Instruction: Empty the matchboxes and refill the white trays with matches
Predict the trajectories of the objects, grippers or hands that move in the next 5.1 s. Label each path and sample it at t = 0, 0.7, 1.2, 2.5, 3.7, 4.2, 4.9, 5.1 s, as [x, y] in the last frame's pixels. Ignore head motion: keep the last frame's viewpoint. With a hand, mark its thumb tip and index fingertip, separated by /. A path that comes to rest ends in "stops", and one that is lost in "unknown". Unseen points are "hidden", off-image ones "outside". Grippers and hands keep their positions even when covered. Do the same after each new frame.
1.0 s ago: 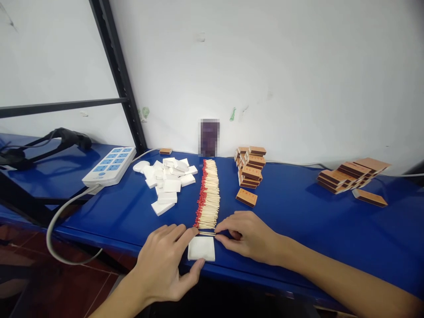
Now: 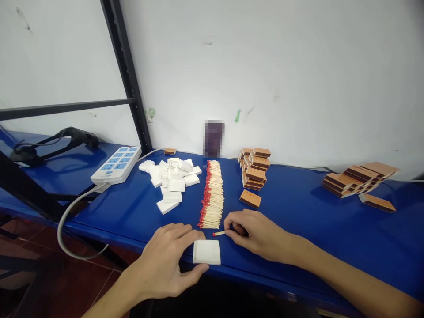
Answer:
white matchbox tray: [207, 252] [206, 253] [207, 252] [173, 222] stops
small bunch of red-tipped matches: [221, 233] [222, 233] [222, 235] [209, 236] stops
left hand: [202, 265]/[205, 245] [200, 264]/[204, 246] [202, 265]/[205, 244] [199, 249]/[203, 250] [198, 251]/[201, 254] [197, 273]/[206, 274] [194, 246]/[204, 238] [197, 243]/[205, 233]
right hand: [230, 232]/[231, 236] [231, 233]/[234, 237] [230, 230]/[232, 237] [218, 229]/[215, 232] [217, 228]/[216, 232] [219, 232]/[216, 237] [220, 237]/[217, 244] [220, 239]/[217, 247]

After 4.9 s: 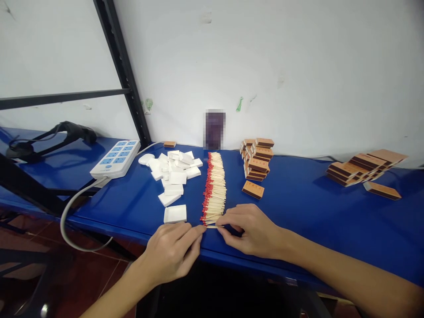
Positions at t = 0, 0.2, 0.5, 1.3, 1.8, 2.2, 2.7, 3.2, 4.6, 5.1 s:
left hand: [197, 237]/[207, 229] [200, 234]/[207, 225] [202, 236]/[208, 224] [203, 236]/[208, 226] [202, 237]/[208, 226] [202, 233]/[205, 222] [203, 235]/[206, 226] [203, 235]/[208, 221] stops

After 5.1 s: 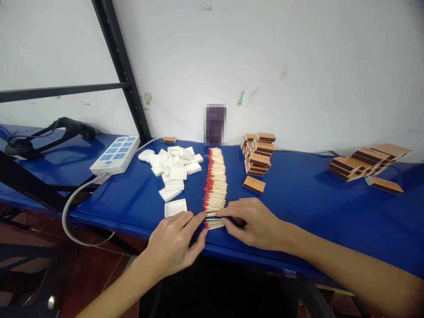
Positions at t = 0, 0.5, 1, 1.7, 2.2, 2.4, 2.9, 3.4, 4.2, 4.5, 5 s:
left hand: [204, 229]/[208, 213] [204, 230]/[208, 214] [205, 229]/[209, 214] [205, 229]/[209, 215] [205, 230]/[209, 215] [206, 230]/[209, 216] [206, 231]/[209, 218] [205, 231]/[209, 220] [205, 231]/[209, 221] [200, 230]/[207, 219] [177, 217]/[175, 199]
right hand: [226, 220]/[222, 226] [225, 220]/[226, 230] [226, 219]/[223, 226] [226, 219]/[213, 217] [226, 219]/[210, 213] [225, 218]/[211, 213] [226, 220]/[215, 218] [224, 221]/[216, 221] [222, 230]/[217, 223] [221, 225]/[217, 225] [222, 226]/[214, 226]

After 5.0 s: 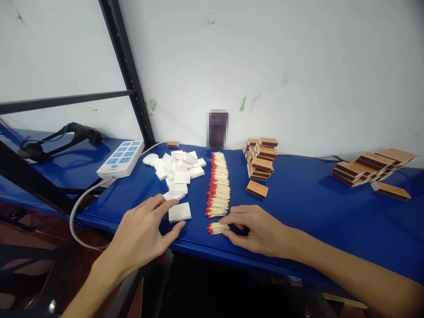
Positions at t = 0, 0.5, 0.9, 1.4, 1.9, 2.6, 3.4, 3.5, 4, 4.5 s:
white matchbox tray: [180, 212] [201, 234] [231, 254] [228, 242] [228, 241] stops
small bunch of red-tipped matches: [218, 228] [222, 224] [222, 222] [223, 222] [228, 222] [229, 221] [232, 220] [233, 220] [238, 218] [239, 216]
left hand: [181, 220]/[179, 202] [198, 242]/[197, 248] [225, 263]/[221, 267] [225, 251]/[221, 254] [228, 254]/[220, 253] [224, 248]/[223, 232] [222, 254]/[216, 249] [222, 253]/[215, 248] [221, 253]/[216, 248] [222, 251]/[218, 244]
right hand: [225, 230]/[217, 230] [229, 226]/[223, 226] [228, 224]/[223, 224] [226, 223]/[223, 223] [233, 223]/[229, 223] [233, 223]/[235, 224] [237, 224]/[233, 222] [237, 223]/[233, 224] [243, 223]/[242, 228] [246, 219]/[245, 223]

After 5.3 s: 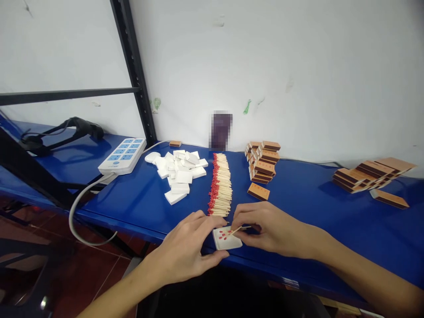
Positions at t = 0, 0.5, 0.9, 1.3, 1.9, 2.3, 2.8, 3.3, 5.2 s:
white matchbox tray: [227, 238] [227, 239] [224, 225] [222, 225] [222, 225] [222, 226] [225, 234] [227, 234] [220, 237]
small bunch of red-tipped matches: [229, 233] [226, 238] [223, 227] [223, 231] [221, 232] [223, 232] [225, 240] [226, 239] [217, 241]
left hand: [223, 251]/[225, 230] [228, 254]/[227, 239] [218, 238]/[227, 219] [216, 239]/[234, 222] [216, 238]/[224, 223] [216, 238]/[224, 226] [222, 245]/[226, 234] [221, 245]/[213, 238] [219, 293]/[234, 289]
right hand: [237, 233]/[233, 237] [231, 241]/[232, 241] [250, 226]/[244, 215] [249, 221]/[252, 223] [255, 222]/[255, 222] [257, 223]/[256, 223] [257, 224]/[258, 224] [239, 238]/[238, 238] [231, 249]/[234, 234]

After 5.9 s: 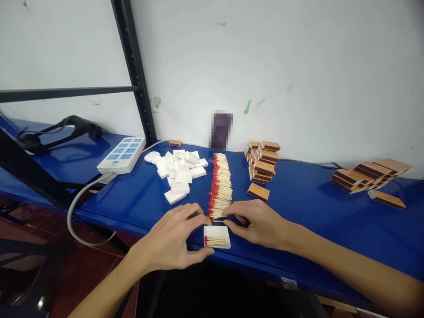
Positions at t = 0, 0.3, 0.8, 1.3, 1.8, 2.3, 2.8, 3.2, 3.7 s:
white matchbox tray: [217, 237] [217, 238] [217, 238] [216, 237] [216, 237] [217, 241] [217, 240] [217, 241] [217, 246]
right hand: [227, 221]/[222, 220] [226, 218]/[222, 219] [228, 219]/[223, 223] [227, 218]/[222, 221] [228, 222]/[223, 225] [228, 224]/[224, 227] [228, 224]/[221, 223] [229, 224]/[221, 225] [229, 228]/[227, 233]

